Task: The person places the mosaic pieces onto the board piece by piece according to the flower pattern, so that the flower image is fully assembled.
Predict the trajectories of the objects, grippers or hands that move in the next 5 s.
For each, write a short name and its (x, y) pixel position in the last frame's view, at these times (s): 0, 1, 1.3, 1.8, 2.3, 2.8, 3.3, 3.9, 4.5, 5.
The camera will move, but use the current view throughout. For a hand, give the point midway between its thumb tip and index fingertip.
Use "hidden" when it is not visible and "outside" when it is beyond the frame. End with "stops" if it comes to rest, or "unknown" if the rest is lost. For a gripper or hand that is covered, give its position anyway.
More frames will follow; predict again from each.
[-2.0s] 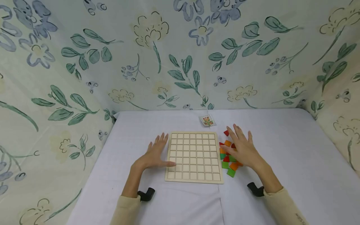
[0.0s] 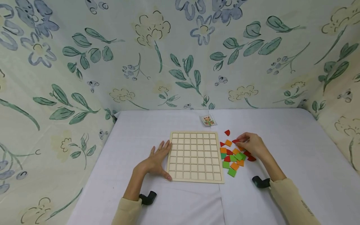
red quarter-circle tile: (236, 141) (233, 139) (233, 139) (232, 138) (213, 138) (203, 141) stops
right hand: (240, 142) (238, 141) (237, 141) (236, 139) (218, 139) (206, 141) (206, 142) (204, 142) (206, 141) (225, 140)

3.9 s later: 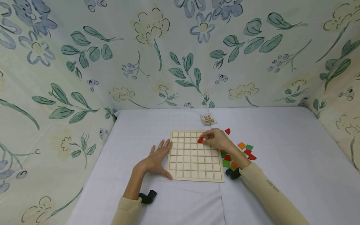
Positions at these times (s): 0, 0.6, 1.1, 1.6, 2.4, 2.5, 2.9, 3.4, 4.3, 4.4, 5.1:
red triangle tile: (222, 143) (222, 143) (222, 143) (222, 143) (223, 142) (223, 141) (222, 141) (222, 140) (223, 136) (222, 136) (200, 136)
right hand: (204, 141) (206, 140) (225, 139) (226, 143) (225, 143) (225, 142) (225, 142) (225, 141) (225, 138) (225, 137) (202, 139)

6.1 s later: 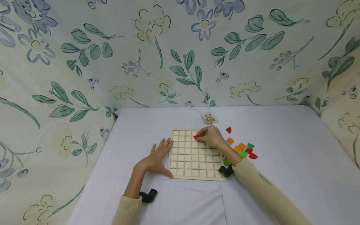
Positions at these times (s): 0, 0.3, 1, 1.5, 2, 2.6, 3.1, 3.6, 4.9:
right hand: (200, 139) (199, 139) (197, 139) (198, 138) (216, 130) (236, 130) (232, 130) (228, 132) (228, 133)

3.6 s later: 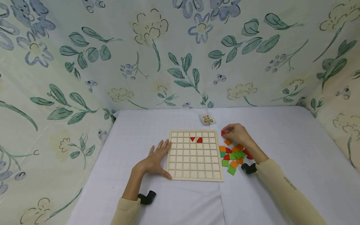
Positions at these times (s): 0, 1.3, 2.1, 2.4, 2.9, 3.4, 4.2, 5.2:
red quarter-circle tile: (223, 133) (223, 132) (223, 132) (218, 131) (193, 137) (188, 139) stops
right hand: (226, 134) (226, 134) (226, 133) (221, 132) (196, 138) (191, 141) stops

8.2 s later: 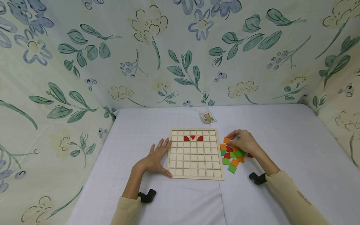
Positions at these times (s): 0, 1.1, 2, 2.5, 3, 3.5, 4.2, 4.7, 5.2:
orange square tile: (227, 140) (216, 136) (201, 144) stops
right hand: (230, 141) (218, 138) (204, 145) (205, 145) (204, 145) (204, 144) (233, 141) (243, 145) (245, 143)

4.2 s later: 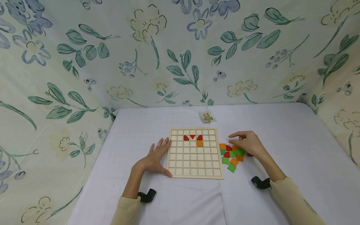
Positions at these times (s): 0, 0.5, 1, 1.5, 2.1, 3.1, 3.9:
orange square tile: hidden (239, 144) (239, 142) (238, 140) (237, 139) (235, 139) (207, 139)
right hand: (233, 140) (242, 144) (244, 142) (243, 141) (243, 141) (242, 141) (212, 140)

